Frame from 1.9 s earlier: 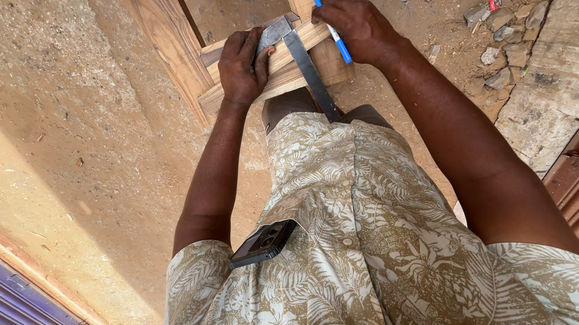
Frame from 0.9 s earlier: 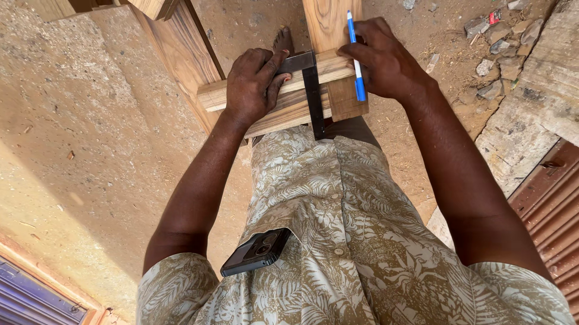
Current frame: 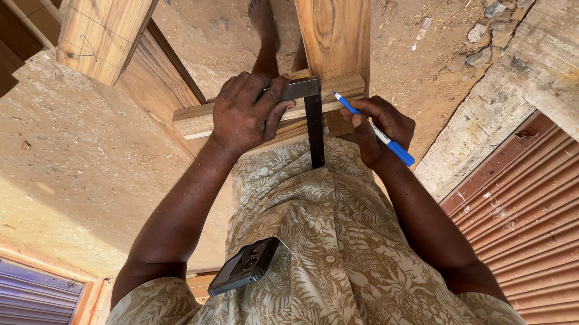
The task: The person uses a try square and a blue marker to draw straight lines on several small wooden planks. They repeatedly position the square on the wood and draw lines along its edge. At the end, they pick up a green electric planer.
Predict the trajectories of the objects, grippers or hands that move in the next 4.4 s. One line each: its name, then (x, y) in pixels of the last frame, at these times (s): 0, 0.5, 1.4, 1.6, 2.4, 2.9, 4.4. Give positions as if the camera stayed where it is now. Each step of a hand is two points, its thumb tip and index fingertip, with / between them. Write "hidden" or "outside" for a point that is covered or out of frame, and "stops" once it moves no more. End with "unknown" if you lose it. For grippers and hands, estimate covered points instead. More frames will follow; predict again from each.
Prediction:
metal try square: (312, 104) (313, 101) (313, 100) (313, 99) (327, 95) (330, 93) (322, 89)
blue and white marker: (375, 129) (358, 133) (356, 146) (347, 126) (354, 126) (356, 126) (375, 161)
small narrow wooden plank: (270, 107) (271, 99) (277, 98) (279, 97) (281, 96) (288, 95) (291, 125)
left hand: (292, 103)/(286, 77) (292, 101)/(286, 77) (292, 100)/(285, 73) (293, 99)/(286, 73) (304, 94)/(301, 65) (308, 96)/(306, 64) (296, 86)/(295, 56)
right hand: (356, 114)/(354, 105) (340, 118)/(343, 106) (339, 131)/(341, 120) (333, 118)/(336, 104) (344, 116)/(343, 102) (344, 113)/(344, 96) (361, 150)/(362, 135)

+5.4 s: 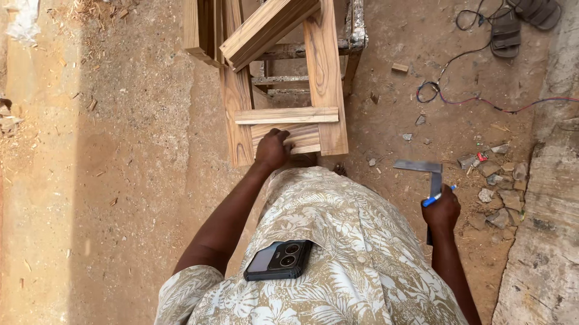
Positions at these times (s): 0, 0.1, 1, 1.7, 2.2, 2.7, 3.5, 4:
metal try square: (435, 181) (446, 201) (466, 231) outside outside hidden hidden hidden
blue and white marker: (438, 196) (444, 215) (461, 246) outside outside outside outside (480, 121)
left hand: (292, 143)/(288, 132) (287, 136)/(283, 123) (337, 129)/(337, 117) (369, 132)/(362, 124) (397, 129)/(384, 126) (402, 125)/(389, 123) (410, 125)/(397, 123) (554, 109)/(537, 107)
right hand: (426, 197)/(442, 182) (433, 215)/(450, 208) (465, 243)/(476, 238) outside outside unknown

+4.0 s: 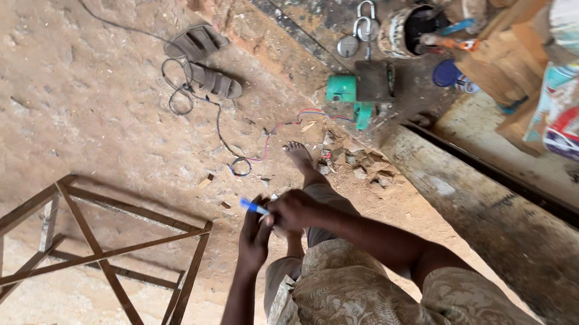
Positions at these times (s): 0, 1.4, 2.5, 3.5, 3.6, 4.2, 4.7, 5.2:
blue and white marker: (259, 209) outside outside stops
green handheld power saw: (360, 90) (340, 21) outside outside outside outside outside outside
left hand: (266, 221)/(260, 206) outside outside outside outside outside stops
right hand: (270, 217)/(276, 210) outside outside outside outside outside outside outside

